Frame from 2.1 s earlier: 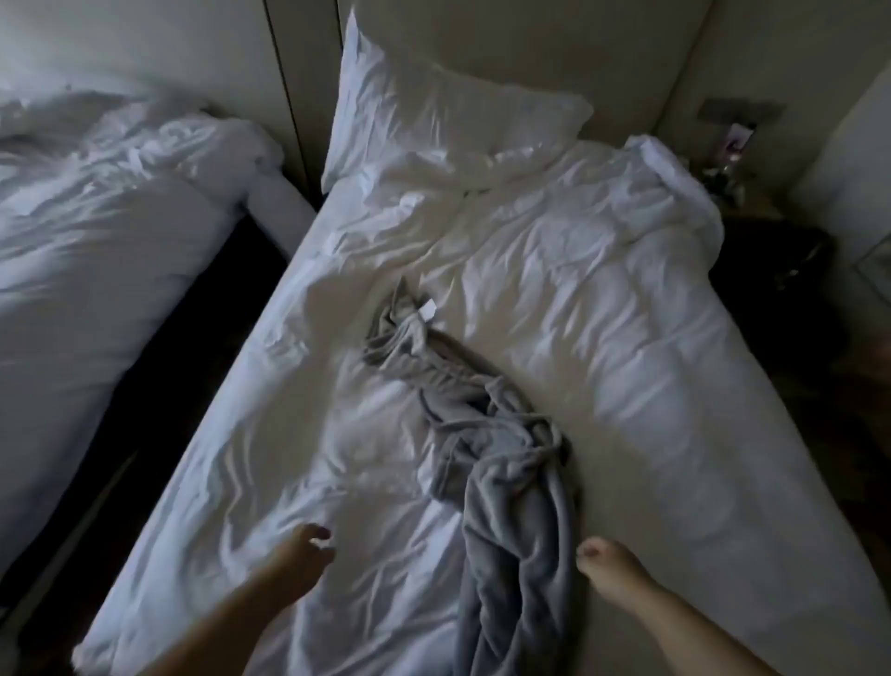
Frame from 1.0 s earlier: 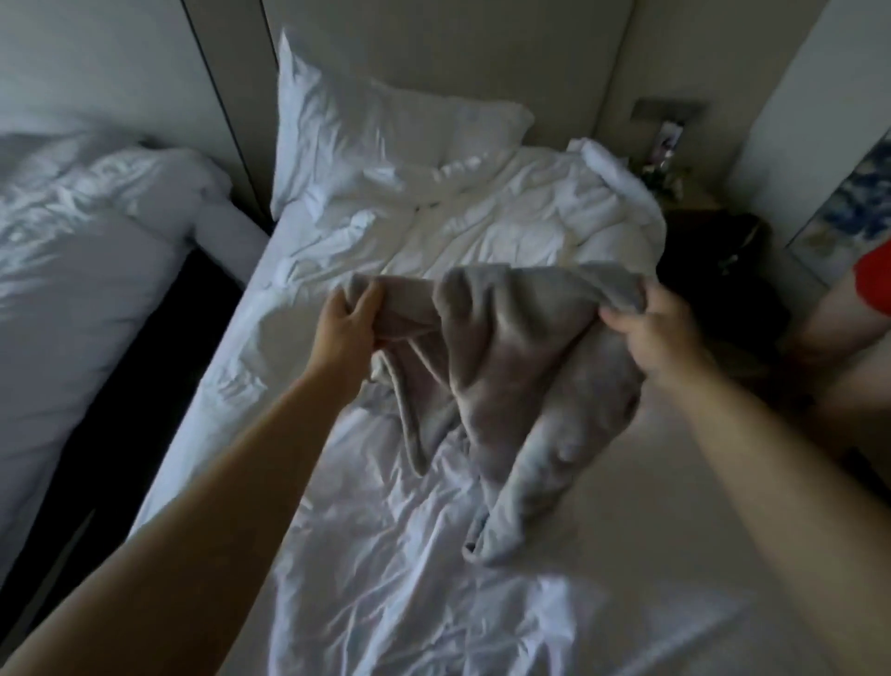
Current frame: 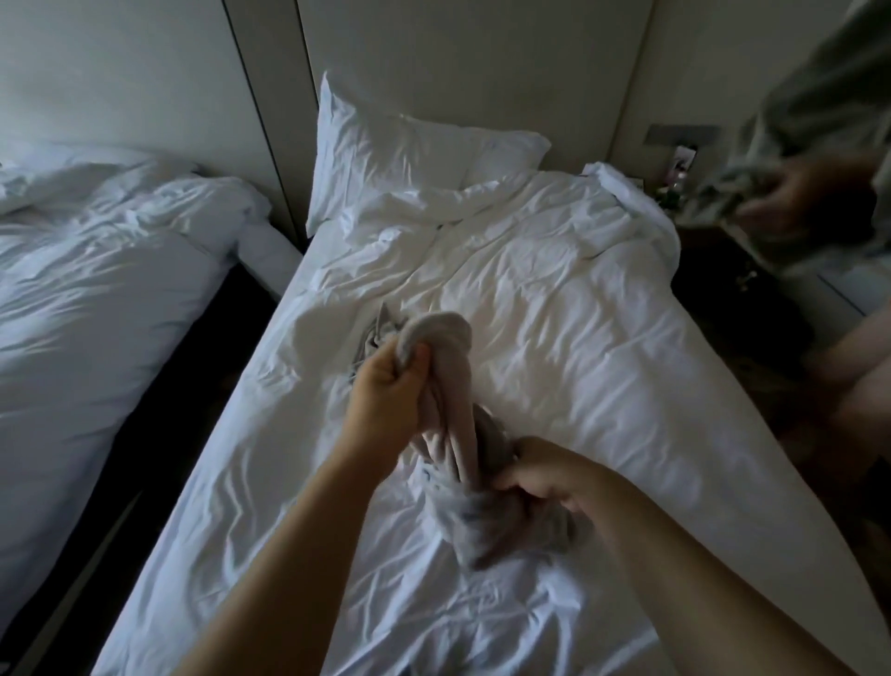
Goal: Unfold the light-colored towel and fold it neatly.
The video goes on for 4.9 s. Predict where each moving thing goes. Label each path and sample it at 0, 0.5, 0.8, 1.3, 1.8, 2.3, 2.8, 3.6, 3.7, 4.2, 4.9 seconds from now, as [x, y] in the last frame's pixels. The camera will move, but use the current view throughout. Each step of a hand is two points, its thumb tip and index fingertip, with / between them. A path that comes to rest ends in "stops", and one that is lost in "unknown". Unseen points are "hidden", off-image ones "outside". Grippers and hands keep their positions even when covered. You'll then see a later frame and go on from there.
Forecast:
light gray towel: [462, 446] [447, 429] [442, 507] [453, 483] [432, 489] [423, 474] [441, 500] [389, 460] [391, 453] [390, 513] [405, 470]
left hand: [419, 343]/[444, 353] [310, 431]/[323, 434] [368, 478]/[413, 465] [355, 435]/[344, 467] [305, 451]/[327, 436] [343, 407]/[358, 413] [420, 466]/[400, 369] [273, 375]/[288, 333] [279, 399]/[287, 369] [398, 458]/[398, 486] [280, 410]/[302, 381]
right hand: [484, 486]/[482, 468] [589, 498]/[582, 507] [492, 517]/[494, 493] [504, 440]/[514, 449] [485, 446]/[479, 455] [439, 476]/[436, 464] [403, 423]/[413, 436] [433, 459]/[430, 468] [438, 431]/[441, 437] [401, 464]/[390, 451] [497, 492]/[502, 502]

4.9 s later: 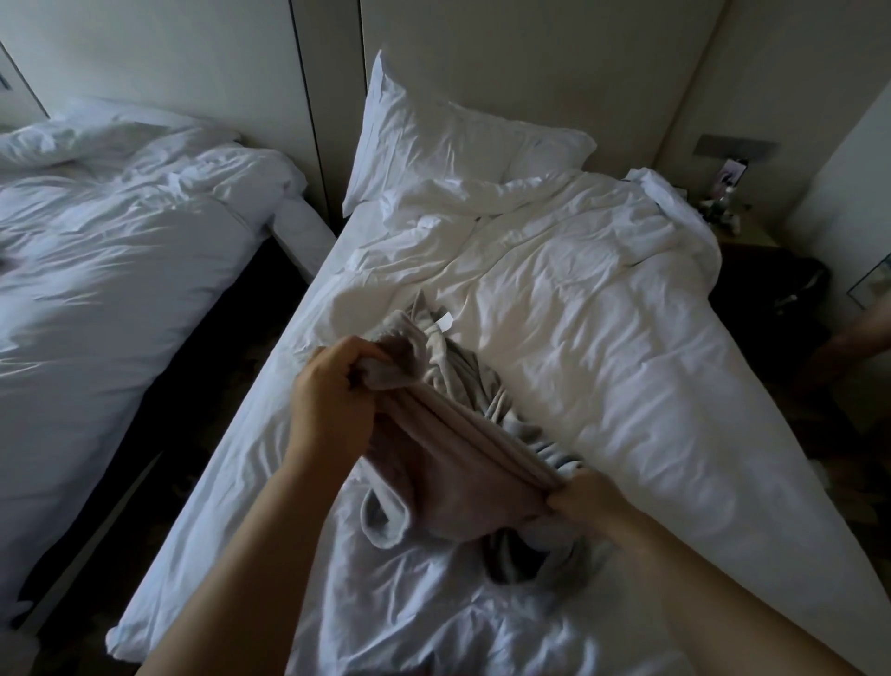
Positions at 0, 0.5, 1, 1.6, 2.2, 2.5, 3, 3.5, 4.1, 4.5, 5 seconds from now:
light gray towel: [459, 460] [480, 431] [495, 437] [415, 396] [464, 388] [476, 388] [502, 474] [493, 491] [533, 452] [518, 406] [516, 385]
left hand: [357, 388]/[384, 360] [414, 425]/[382, 347] [459, 370]/[481, 366] [394, 260]/[420, 250] [330, 271]/[321, 244] [349, 380]/[342, 344] [372, 522]/[378, 505] [395, 609]/[391, 570] [504, 413]/[520, 391] [468, 315]/[488, 292] [383, 256]/[393, 220]
right hand: [548, 492]/[550, 503] [538, 402]/[547, 418] [530, 425]/[552, 437] [567, 348]/[558, 347] [623, 293]/[609, 292] [566, 452]/[576, 448] [553, 564]/[553, 571] [482, 572]/[488, 575] [628, 466]/[671, 498] [676, 444]/[675, 439] [692, 415]/[682, 415]

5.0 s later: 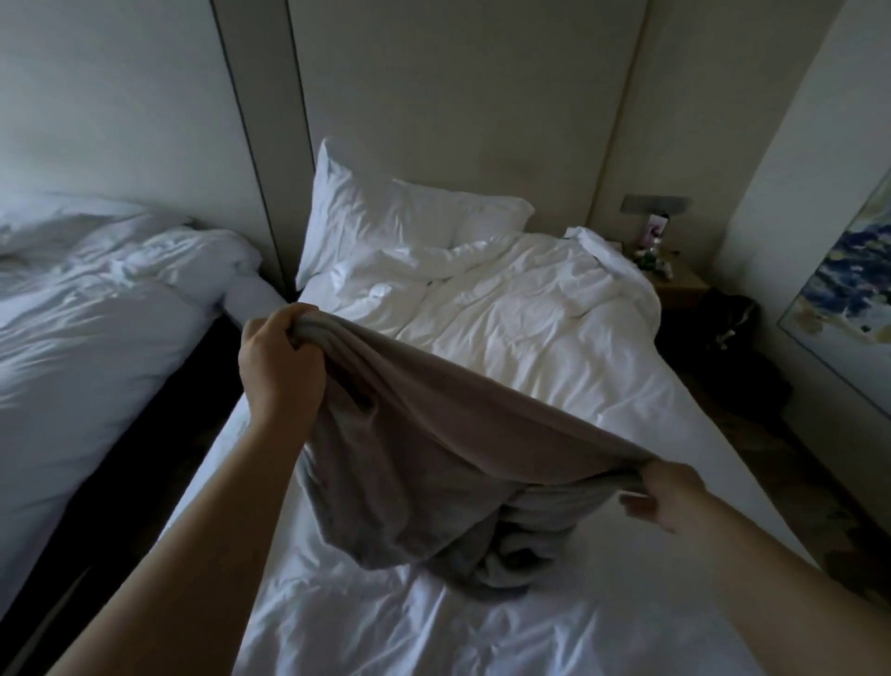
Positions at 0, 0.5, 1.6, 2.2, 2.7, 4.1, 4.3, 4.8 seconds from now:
light gray towel: [452, 467] [510, 406] [576, 458] [556, 428] [540, 539] [507, 296] outside [537, 204]
left hand: [297, 350]/[308, 312] [373, 303]/[365, 257] [495, 301]/[507, 324] [481, 440]/[476, 450] [419, 580]/[401, 567] [472, 249]/[467, 232] outside [345, 154]/[350, 150]
right hand: [637, 474]/[628, 475] [642, 370]/[647, 368] [661, 312]/[697, 264] [633, 213]/[642, 229] [658, 568]/[672, 576] [549, 249]/[558, 243] outside [753, 149]/[755, 149]

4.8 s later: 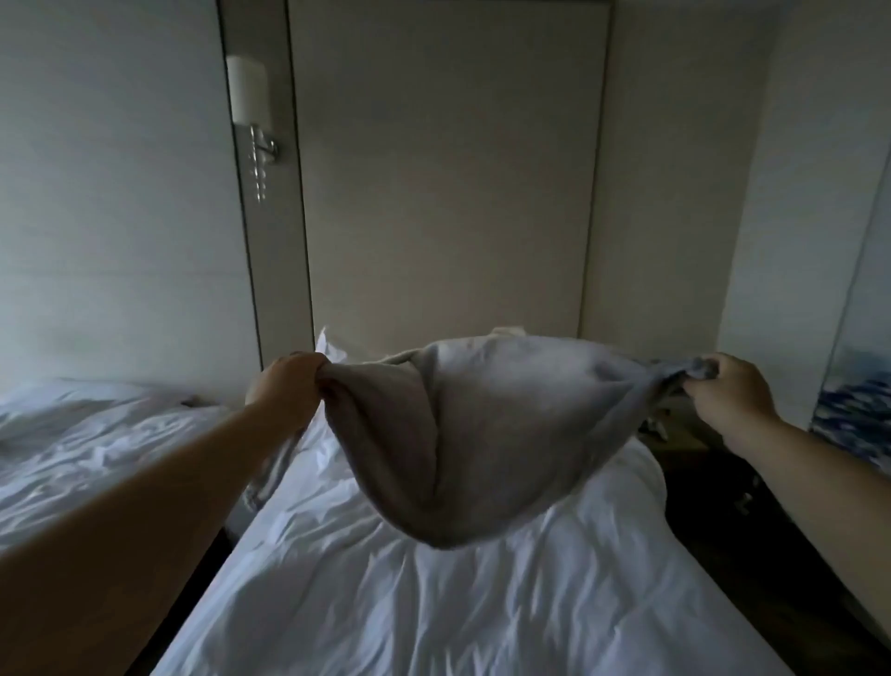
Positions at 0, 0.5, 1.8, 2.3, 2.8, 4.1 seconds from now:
light gray towel: [494, 425] outside outside outside outside outside
left hand: [314, 385]/[320, 380] outside [328, 590]/[332, 564] outside/[372, 670] outside outside
right hand: [683, 375]/[685, 372] outside [744, 523]/[756, 541] outside outside outside

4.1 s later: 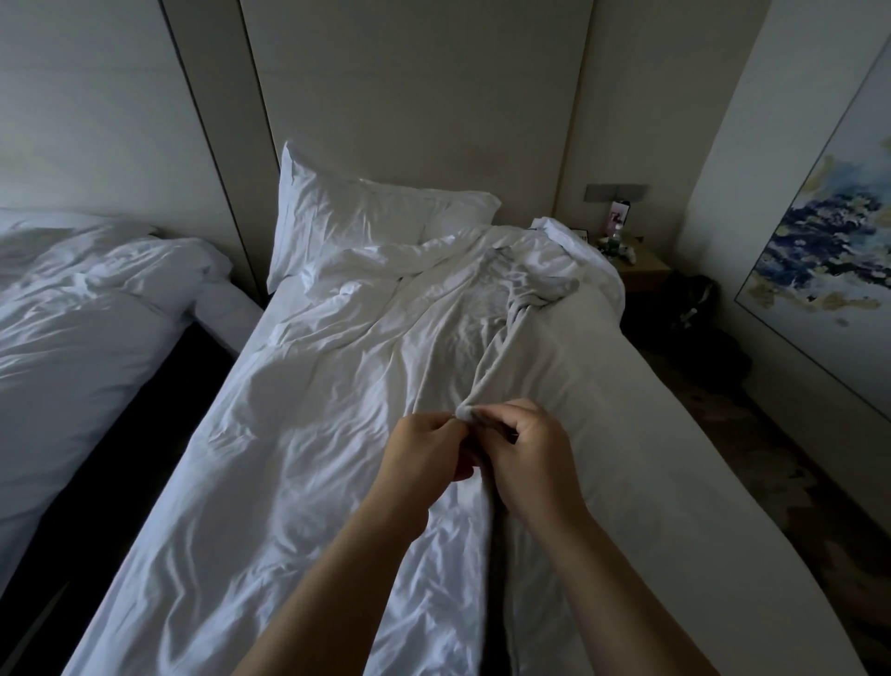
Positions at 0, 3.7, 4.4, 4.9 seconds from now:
light gray towel: [487, 390] outside [434, 362] [409, 536]
left hand: [458, 424]/[483, 443] outside [256, 371]/[267, 383] [210, 613]/[211, 618]
right hand: [465, 419]/[459, 408] outside [641, 439]/[632, 436] outside

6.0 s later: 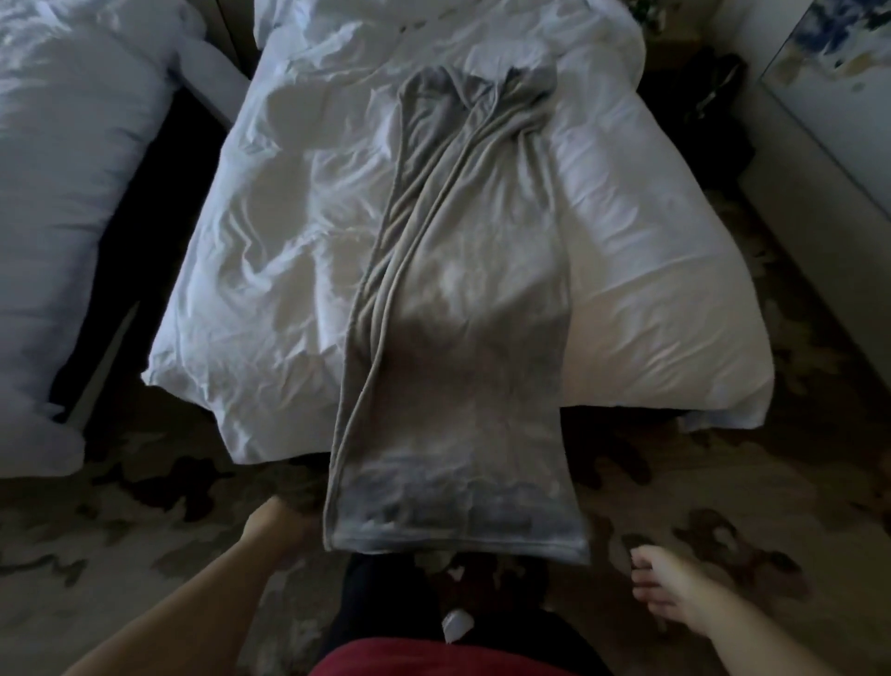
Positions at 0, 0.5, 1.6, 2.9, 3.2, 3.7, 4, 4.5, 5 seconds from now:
light gray towel: [459, 321] [459, 321] [483, 291] [493, 196] [492, 193] [493, 144] [476, 228] [478, 336] [483, 357]
left hand: [302, 503]/[297, 497] [378, 303]/[381, 309] [341, 238]/[346, 231] outside outside outside [368, 60]/[367, 63] [385, 222]/[378, 232] [402, 211]/[391, 223]
right hand: [634, 554]/[628, 565] [551, 346]/[547, 351] [596, 189]/[594, 186] outside outside outside [594, 97]/[582, 99] [574, 237]/[567, 235] [551, 202]/[534, 205]

